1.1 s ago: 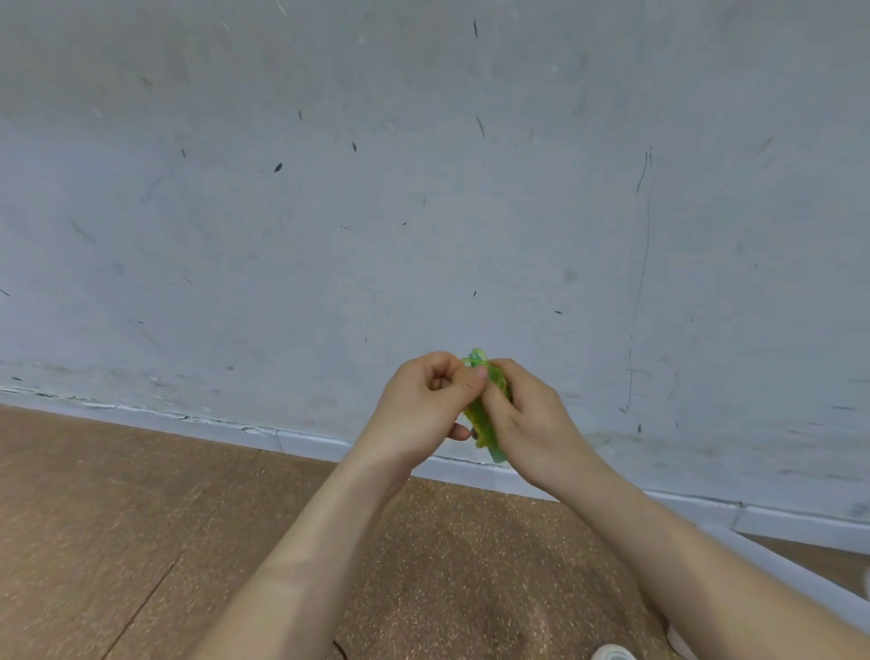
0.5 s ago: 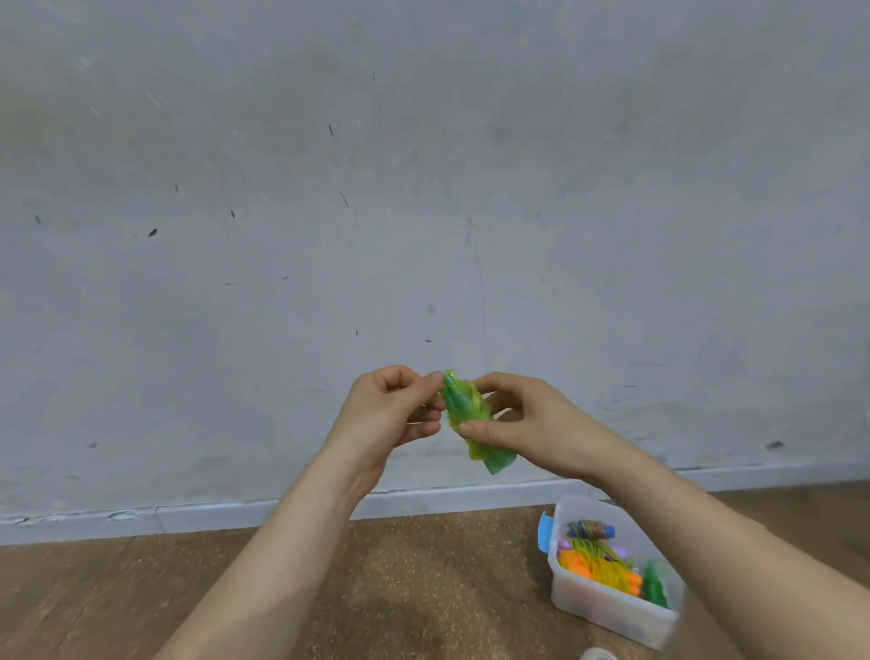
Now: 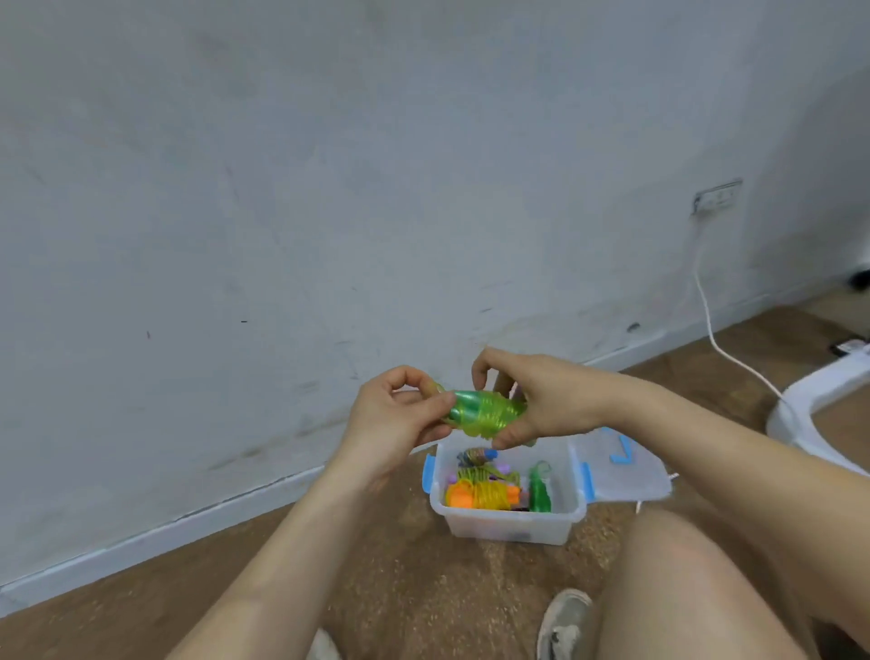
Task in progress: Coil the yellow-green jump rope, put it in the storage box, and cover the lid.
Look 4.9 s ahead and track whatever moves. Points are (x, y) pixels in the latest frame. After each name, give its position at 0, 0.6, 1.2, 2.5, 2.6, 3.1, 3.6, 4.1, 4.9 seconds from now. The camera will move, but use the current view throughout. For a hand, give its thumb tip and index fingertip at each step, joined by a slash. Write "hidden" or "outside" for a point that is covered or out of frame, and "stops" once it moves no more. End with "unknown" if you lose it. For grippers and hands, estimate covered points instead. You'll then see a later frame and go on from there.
yellow-green jump rope: (484, 412) (539, 500) (554, 530) (551, 543) (551, 543) (551, 543) hidden hidden hidden
translucent box lid with blue handle: (620, 461) (620, 461) (620, 461) (602, 437) (627, 425) (540, 460) (497, 499) (507, 503) (504, 501)
left hand: (454, 395)/(435, 396) (524, 456)/(535, 454) (550, 457)/(549, 456) (601, 468)/(599, 469) (609, 457)/(612, 452) (488, 402)/(486, 399) (439, 479)/(434, 480) (448, 490)/(438, 483) (446, 484)/(437, 480)
right hand: (492, 449)/(480, 392) (564, 483)/(550, 463) (619, 478)/(624, 457) (633, 453)/(647, 449) (653, 437)/(665, 433) (615, 425)/(615, 417) (562, 458)/(570, 443) (560, 463)/(570, 442) (564, 470)/(580, 469)

